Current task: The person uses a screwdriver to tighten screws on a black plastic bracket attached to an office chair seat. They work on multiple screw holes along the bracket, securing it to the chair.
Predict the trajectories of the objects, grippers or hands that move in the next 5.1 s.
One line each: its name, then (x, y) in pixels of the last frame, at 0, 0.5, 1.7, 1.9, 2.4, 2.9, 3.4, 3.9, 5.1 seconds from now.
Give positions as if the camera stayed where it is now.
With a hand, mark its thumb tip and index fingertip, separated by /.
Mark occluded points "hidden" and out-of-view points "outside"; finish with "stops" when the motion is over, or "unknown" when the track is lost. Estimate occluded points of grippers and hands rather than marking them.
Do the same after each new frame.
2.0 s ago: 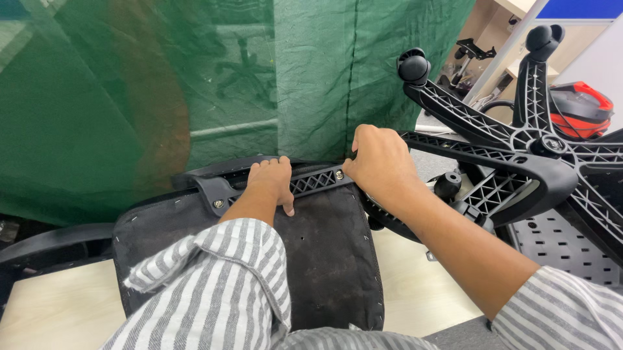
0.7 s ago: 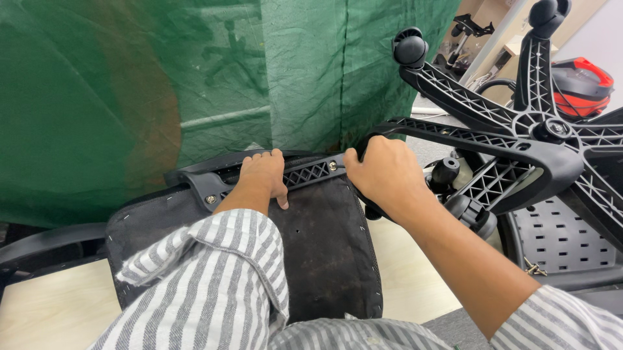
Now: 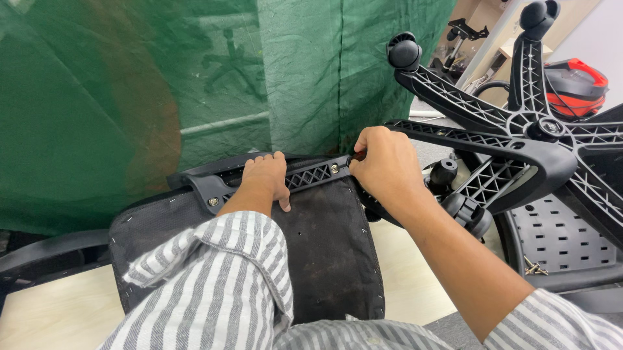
red and black screwdriver: (357, 157) (365, 157) (360, 160) (351, 164) (353, 169) (365, 160) (364, 164) stops
right hand: (357, 164)/(361, 153) (352, 156)/(376, 150) (368, 174)/(360, 146) (349, 174)/(345, 152) (343, 160)/(349, 159) (357, 158)/(370, 149) (364, 172)/(372, 151) (361, 169)/(366, 157) (360, 167)/(370, 164)

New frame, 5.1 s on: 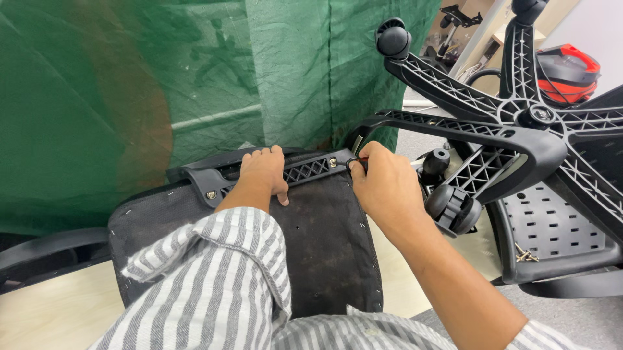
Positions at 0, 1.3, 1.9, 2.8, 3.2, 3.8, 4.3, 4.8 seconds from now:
red and black screwdriver: (358, 163) (356, 156) (361, 147) (362, 156) (359, 167) (360, 164) stops
right hand: (352, 162)/(363, 159) (358, 162)/(361, 155) (352, 136)/(366, 136) (360, 158)/(370, 135) (343, 165)/(357, 154) (345, 166)/(375, 152) (349, 164)/(365, 147) (343, 163)/(368, 148)

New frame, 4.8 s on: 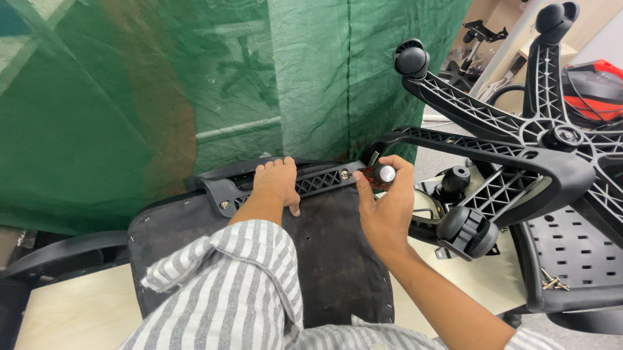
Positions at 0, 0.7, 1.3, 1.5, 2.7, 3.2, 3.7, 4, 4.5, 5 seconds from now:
red and black screwdriver: (376, 175) (368, 176) (372, 174) (380, 175) (382, 174) (376, 178) (375, 181) (381, 190) (380, 193) (376, 186)
black chair seat with armrest bracket: (275, 246) (270, 257) (267, 254) stops
left hand: (295, 215)/(287, 170) (324, 196)/(287, 168) stops
right hand: (355, 175)/(381, 161) (353, 173)/(365, 165) (353, 177)/(366, 166) (360, 176)/(373, 165) (389, 165)/(393, 161) (367, 172)/(381, 161) (370, 187)/(382, 171) (368, 194)/(385, 196) (385, 201)/(379, 180) (381, 188)/(391, 194)

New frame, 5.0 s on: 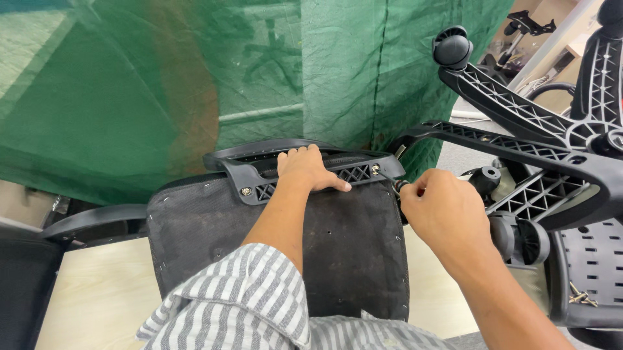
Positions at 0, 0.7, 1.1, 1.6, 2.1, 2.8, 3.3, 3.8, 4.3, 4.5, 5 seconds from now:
red and black screwdriver: (403, 187) (399, 180) (401, 179) (404, 184) (391, 220) (410, 208) (405, 213) (407, 213) (412, 213) (411, 213) (410, 208)
black chair seat with armrest bracket: (285, 242) (281, 246) (279, 250) (276, 251) (273, 254) (275, 252) (276, 252) (276, 250) stops
left hand: (348, 191)/(313, 159) (347, 195)/(313, 161) (343, 198)/(313, 173) (337, 198)/(310, 176) (332, 198)/(302, 174) (329, 198)/(300, 163) (331, 197)/(301, 167) (330, 196)/(302, 158) (328, 198)/(302, 165) (329, 196)/(300, 157) (331, 194)/(301, 155)
right hand: (409, 190)/(418, 197) (396, 170)/(425, 175) (409, 180)/(419, 175) (399, 189)/(411, 171) (385, 199)/(361, 217) (404, 194)/(387, 194) (400, 192)/(392, 203) (400, 191)/(388, 193) (399, 196)/(390, 190) (397, 192)/(391, 188) (399, 187)/(393, 192)

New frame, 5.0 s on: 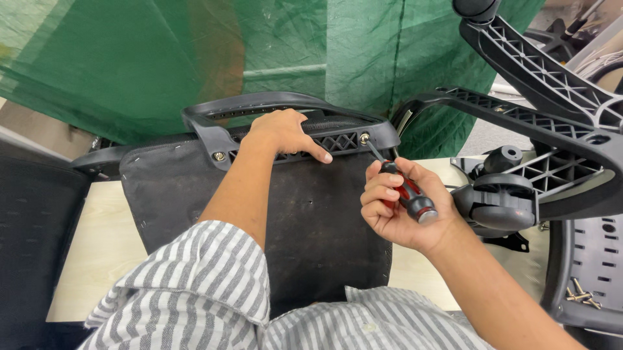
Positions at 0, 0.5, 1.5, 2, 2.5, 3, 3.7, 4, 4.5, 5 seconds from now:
red and black screwdriver: (403, 187) (398, 187) (331, 145) (321, 131) (322, 127) (320, 135) (320, 135) (308, 137) (311, 140) (326, 144)
black chair seat with armrest bracket: (262, 214) (261, 216) (210, 224) stops
left hand: (324, 164)/(300, 120) (321, 165)/(297, 119) (254, 154)/(230, 129) (254, 158)/(230, 137) (257, 157)/(221, 122) (258, 158)/(223, 124) (255, 161)/(224, 130) (256, 161)/(222, 125) (257, 160)/(223, 126) (260, 160)/(228, 126)
right hand: (395, 162)/(386, 167) (396, 152)/(385, 161) (338, 158)/(335, 120) (330, 128)/(354, 144) (322, 136)/(318, 117) (324, 134)/(346, 134) (300, 131)/(329, 126) (302, 138)/(318, 135) (314, 150)/(303, 127) (335, 139)/(338, 141)

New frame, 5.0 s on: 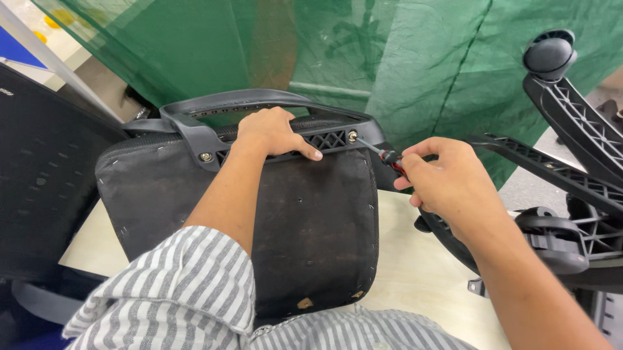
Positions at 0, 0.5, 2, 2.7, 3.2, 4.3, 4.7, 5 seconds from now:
red and black screwdriver: (392, 160) (401, 155) (377, 155) (370, 154) hidden hidden (384, 173) (383, 183)
black chair seat with armrest bracket: (250, 212) (257, 210) (257, 216) (260, 217) (261, 214) stops
left hand: (314, 161)/(289, 123) (323, 160)/(296, 121) (325, 167)/(303, 123) (326, 168)/(304, 123) (330, 168)/(309, 122) (332, 169)/(312, 125) (333, 170)/(316, 137) (335, 169)/(316, 125)
right hand: (405, 158)/(403, 160) (396, 161)/(403, 148) (386, 164)/(377, 152) (366, 162)/(385, 148) (388, 193)/(373, 186) (386, 189)/(368, 167) (357, 181)/(377, 155) (370, 193)/(379, 170)

